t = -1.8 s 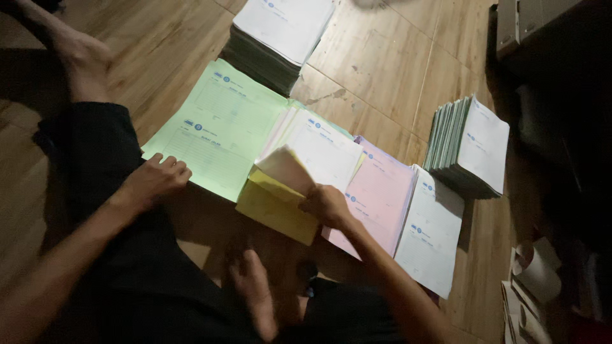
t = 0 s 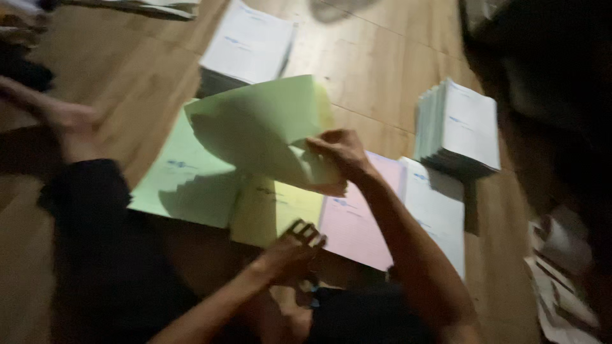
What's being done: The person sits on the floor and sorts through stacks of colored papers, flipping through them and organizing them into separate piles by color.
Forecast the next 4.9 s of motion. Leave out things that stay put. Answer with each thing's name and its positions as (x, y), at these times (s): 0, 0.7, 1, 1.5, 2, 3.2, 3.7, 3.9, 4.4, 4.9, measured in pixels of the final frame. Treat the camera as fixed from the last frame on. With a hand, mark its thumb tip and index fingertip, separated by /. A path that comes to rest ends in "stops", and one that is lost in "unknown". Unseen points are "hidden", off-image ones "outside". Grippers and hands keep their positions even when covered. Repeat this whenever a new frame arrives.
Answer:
bundle of collated colored forms: (268, 129) (470, 170) (445, 213) (444, 216) (453, 223) (375, 195) (404, 173) (416, 135) (294, 174) (286, 169)
left hand: (323, 269)/(316, 250) (421, 269)/(417, 269) (426, 256)/(419, 263) (439, 254)/(425, 245) (339, 243)/(339, 242) (358, 225)/(355, 221) (265, 237)/(264, 239) (267, 236)/(269, 237) (260, 238)/(262, 235) (213, 214)/(212, 192)
right hand: (309, 146)/(315, 157) (456, 230)/(463, 232) (448, 278)/(458, 275) (441, 279)/(446, 270) (466, 241)/(471, 242) (367, 244)/(375, 242) (421, 176)/(427, 171) (390, 151)/(386, 128) (299, 223)/(296, 225) (305, 199)/(321, 194)

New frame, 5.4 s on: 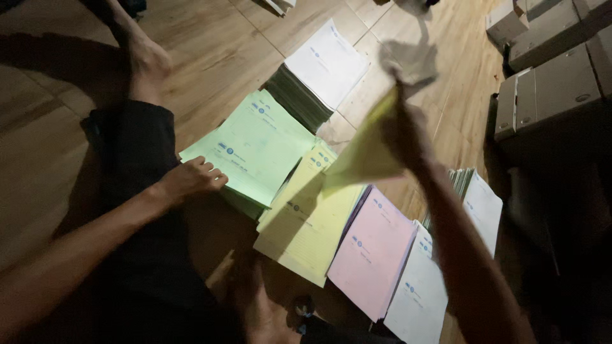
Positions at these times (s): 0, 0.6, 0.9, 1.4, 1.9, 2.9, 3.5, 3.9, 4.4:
bundle of collated colored forms: (382, 129) (256, 141) (263, 144) (403, 198) (559, 278) (451, 301) (445, 300) (486, 279) (385, 247)
yellow form sheet: (301, 220) (301, 220) (301, 220) (321, 241) (358, 290) (350, 284) (350, 282) (347, 271) (306, 203)
left hand: (224, 183)/(218, 186) (212, 185)/(216, 181) (251, 162)/(254, 153) (389, 320)/(387, 317) (417, 338)/(413, 333) (436, 325)/(439, 320) (340, 322)/(371, 318) (348, 291)/(355, 275) (287, 189)/(291, 164)
right hand: (392, 132)/(388, 93) (250, 204)/(257, 192) (260, 176)/(266, 182) (438, 218)/(442, 225) (506, 287)/(517, 276) outside (448, 324)/(452, 328) (479, 283)/(484, 284) (361, 304)/(366, 305)

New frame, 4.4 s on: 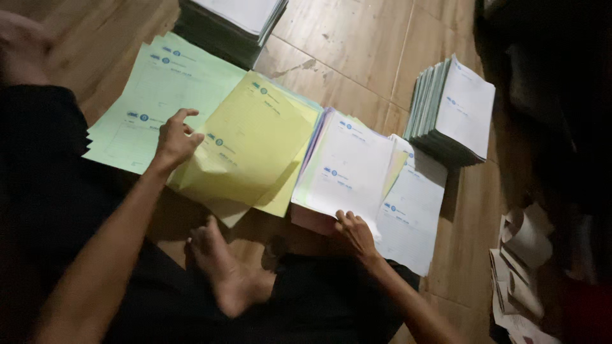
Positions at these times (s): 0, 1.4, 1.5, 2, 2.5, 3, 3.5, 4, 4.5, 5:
bundle of collated colored forms: (349, 172) (350, 148) (338, 142) (260, 143) (272, 112) (169, 43) (155, 109) (214, 53) (299, 194) (301, 191)
yellow form sheet: (244, 148) (258, 161) (258, 161) hidden hidden hidden hidden hidden hidden hidden
left hand: (209, 138)/(204, 110) (228, 164)/(233, 149) (229, 170)/(233, 151) (224, 165)/(224, 149) (123, 172)/(129, 168) (122, 178)/(121, 177) (118, 155)/(116, 159) (178, 133)/(158, 120) (266, 175)/(256, 159) (276, 175)/(279, 177)
right hand: (335, 234)/(341, 233) (358, 161)/(357, 143) (339, 159)/(333, 129) (259, 210)/(260, 213) (297, 106)/(295, 112) (168, 112)/(169, 114) (156, 145)/(159, 154) (275, 98)/(290, 104) (342, 207)/(361, 196) (338, 191)/(336, 194)

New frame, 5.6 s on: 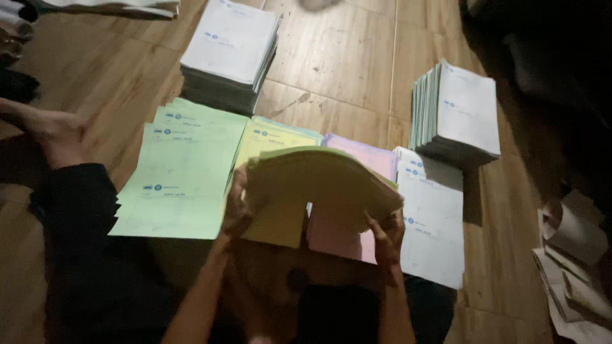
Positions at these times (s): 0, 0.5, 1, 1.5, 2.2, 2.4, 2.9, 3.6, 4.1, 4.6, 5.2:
bundle of collated colored forms: (320, 182) (332, 172) (319, 183) (321, 192) (324, 185) (326, 170) (317, 196) (319, 186) (313, 179) (294, 161) (284, 165)
left hand: (268, 209)/(259, 159) (283, 159)/(282, 170) (265, 184)/(263, 203) (275, 187)/(286, 155) (273, 169)/(248, 139) (281, 158)/(282, 170) (264, 197)/(252, 173) (253, 188)/(254, 155) (252, 171)/(243, 144) (234, 169)/(232, 162) (230, 174)/(229, 179)
right hand: (368, 216)/(383, 196) (371, 185)/(369, 183) (374, 206)/(365, 209) (379, 212)/(396, 186) (384, 199)/(410, 181) (373, 198)/(380, 179) (369, 210)/(376, 198) (374, 204)/(406, 183) (378, 191)/(399, 176) (355, 182)/(360, 169) (345, 186)/(345, 179)

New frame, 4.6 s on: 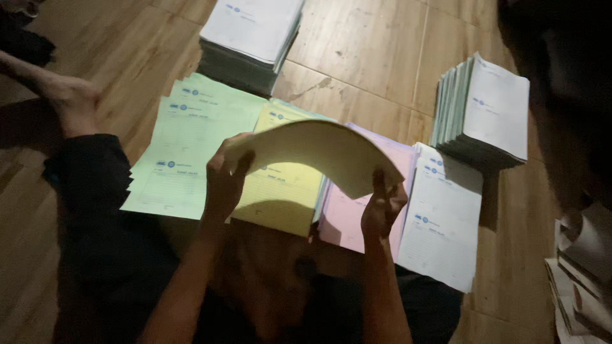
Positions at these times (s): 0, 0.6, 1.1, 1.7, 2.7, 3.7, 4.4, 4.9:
bundle of collated colored forms: (316, 153) (305, 156) (300, 170) (303, 165) (365, 71) (352, 77) (353, 93) (353, 93)
left hand: (252, 156)/(250, 148) (246, 160)/(245, 166) (230, 170)/(230, 140) (246, 157)/(245, 152) (304, 174)/(303, 169) (320, 190)/(315, 182) (316, 191)/(315, 182) (338, 283)/(345, 271)
right hand: (375, 179)/(381, 166) (363, 182)/(363, 175) (373, 183)/(377, 161) (363, 179)/(361, 172) (413, 45)/(414, 51) (346, 118)/(342, 120) (426, 262)/(430, 249) (413, 277)/(421, 244)

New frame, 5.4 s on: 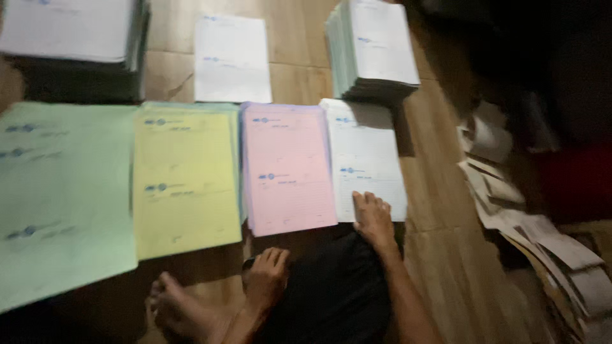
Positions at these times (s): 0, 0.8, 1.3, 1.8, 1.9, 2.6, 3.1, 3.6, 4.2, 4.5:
white form sheet: (364, 161) (364, 161) (364, 161) (364, 161) (364, 161) (364, 161) (366, 157) (343, 151) (284, 184) (281, 169)
pink form sheet: (290, 169) (290, 169) (290, 169) (290, 169) (290, 169) (290, 169) (289, 167) (288, 175) (281, 140) (270, 192)
left hand: (284, 269)/(288, 256) (230, 289)/(231, 263) (247, 293)/(249, 277) (255, 292)/(257, 268) (262, 296)/(256, 271) (287, 243)/(285, 233) (289, 224)/(290, 225) (286, 229)/(284, 231) (271, 247)/(273, 242) (233, 281)/(196, 291)
right hand: (357, 230)/(355, 198) (262, 299)/(258, 276) (261, 285)/(257, 273) (272, 290)/(267, 269) (278, 281)/(274, 263) (367, 225)/(368, 199) (370, 219)/(364, 208) (340, 187)/(332, 178) (288, 259)/(286, 242) (285, 223)/(289, 223)

